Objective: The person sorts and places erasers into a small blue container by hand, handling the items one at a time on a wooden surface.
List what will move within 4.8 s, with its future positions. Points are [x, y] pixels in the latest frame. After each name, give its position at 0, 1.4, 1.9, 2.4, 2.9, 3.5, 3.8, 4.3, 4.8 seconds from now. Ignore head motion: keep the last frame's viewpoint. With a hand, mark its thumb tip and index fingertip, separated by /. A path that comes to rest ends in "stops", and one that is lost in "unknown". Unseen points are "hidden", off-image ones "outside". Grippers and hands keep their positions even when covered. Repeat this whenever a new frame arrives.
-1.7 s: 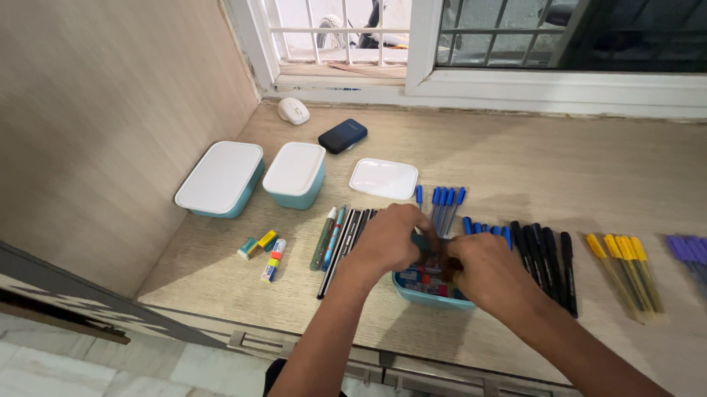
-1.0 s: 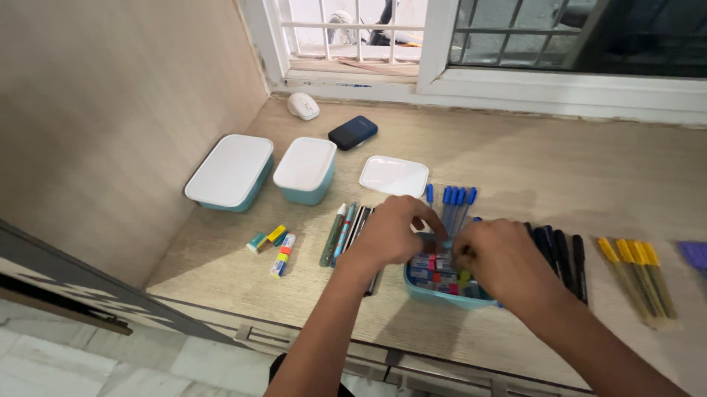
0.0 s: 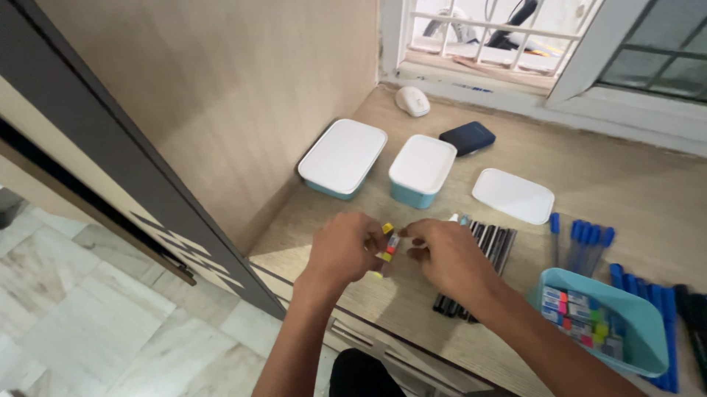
white eraser with neon yellow end: [381, 264] [481, 234] [620, 277] [588, 313] [578, 317] [577, 323] stops
left hand: [382, 265]/[379, 247] [471, 239]/[475, 223] [603, 293]/[617, 271] [577, 301]/[602, 283] [571, 294]/[602, 287] [568, 298]/[592, 280] [502, 245]/[505, 230] [388, 251]/[380, 222] [383, 254]/[370, 229]
right hand: [417, 255]/[402, 233] [507, 243]/[496, 228] [644, 291]/[631, 272] [621, 333]/[605, 309] [611, 341]/[595, 324] [606, 341]/[602, 328] [566, 280]/[575, 271] [418, 241]/[411, 233] [411, 241]/[393, 210]

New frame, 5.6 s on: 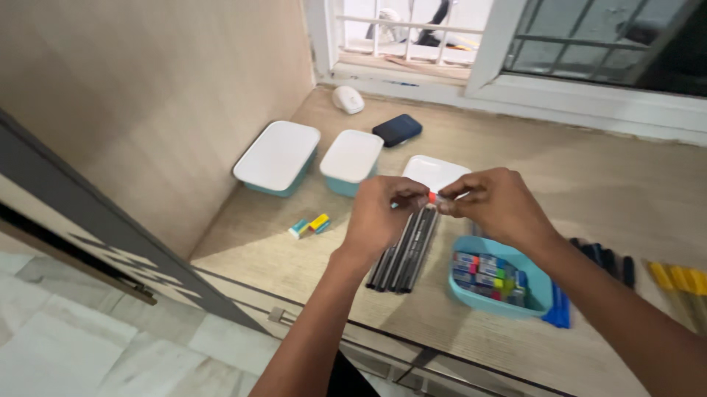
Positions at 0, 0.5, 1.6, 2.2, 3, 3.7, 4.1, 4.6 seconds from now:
white eraser with orange end: [437, 200] [496, 276] [491, 290] stops
teal and pale yellow eraser: [299, 229] [299, 229] [299, 229] [297, 226] [300, 215] [340, 193] [412, 194] [507, 254]
left hand: [426, 200]/[429, 192] [483, 283]/[482, 265] [395, 214]/[396, 204] [304, 234]/[289, 216] [290, 223]/[286, 201] [335, 203]/[329, 180] [405, 203]/[401, 182] [495, 262]/[500, 245]
right hand: [444, 209]/[445, 197] [509, 281]/[507, 269] [476, 255]/[492, 249] [345, 230]/[341, 222] [315, 229]/[297, 204] [349, 207]/[342, 186] [417, 206]/[413, 190] [514, 262]/[504, 243]

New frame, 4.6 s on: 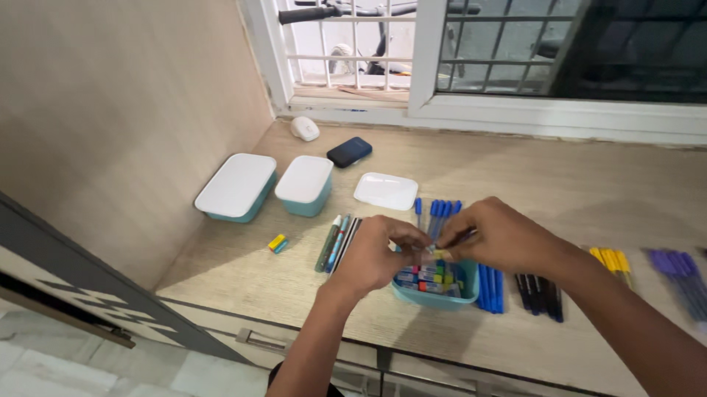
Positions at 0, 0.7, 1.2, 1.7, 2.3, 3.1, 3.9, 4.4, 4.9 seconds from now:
teal and pale yellow eraser: [437, 251] [446, 279] [448, 278] [453, 278] [449, 267] stops
bright yellow and teal eraser: [278, 244] [278, 244] [278, 244] [278, 244] [278, 244] [278, 244] [289, 222] [362, 206] [452, 250]
left hand: [427, 260]/[430, 244] [421, 263]/[439, 254] [423, 263]/[439, 255] [426, 261]/[439, 256] [404, 250]/[414, 246] [279, 264]/[262, 225] [290, 236]/[281, 211] [362, 217]/[357, 201] [452, 273]/[436, 255]
right hand: [443, 258]/[436, 242] [472, 274]/[472, 269] [477, 275]/[466, 265] [481, 272]/[478, 269] [472, 263]/[477, 262] [301, 245]/[286, 227] [296, 233]/[281, 209] [365, 219]/[347, 192] [456, 263]/[437, 239]

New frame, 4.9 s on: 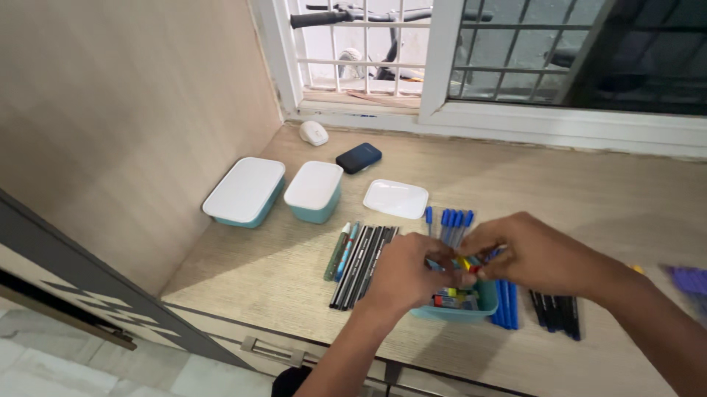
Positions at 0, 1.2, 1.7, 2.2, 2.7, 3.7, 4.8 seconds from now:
bright yellow and teal eraser: [468, 264] hidden hidden hidden [473, 311] hidden hidden
small white container lid: [395, 198] [395, 198] [395, 198] [395, 198] [395, 198] [398, 199] [457, 255]
left hand: [469, 287]/[451, 268] [440, 288]/[448, 285] [453, 288]/[460, 291] [445, 287]/[457, 284] [405, 231]/[400, 217] [378, 207]/[360, 164] [430, 237]/[428, 234]
right hand: [474, 277]/[453, 252] [488, 308]/[487, 312] [506, 306]/[495, 309] [501, 300]/[497, 305] [467, 241]/[469, 234] [407, 228]/[406, 176] [499, 288]/[454, 256]

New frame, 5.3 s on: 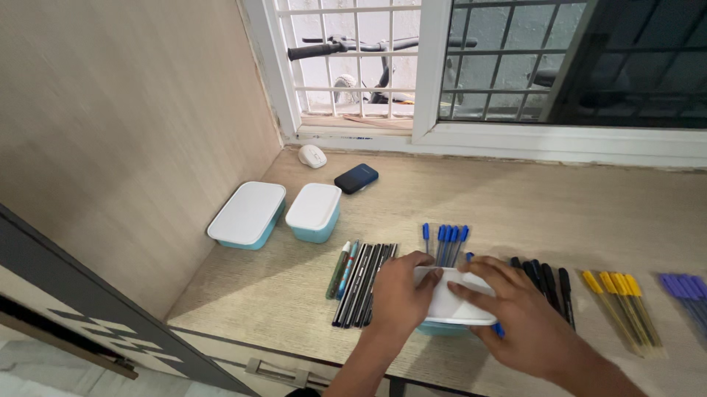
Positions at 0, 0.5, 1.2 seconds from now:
right hand: [476, 325]/[448, 282] [460, 341]/[455, 270] [460, 326]/[449, 276]

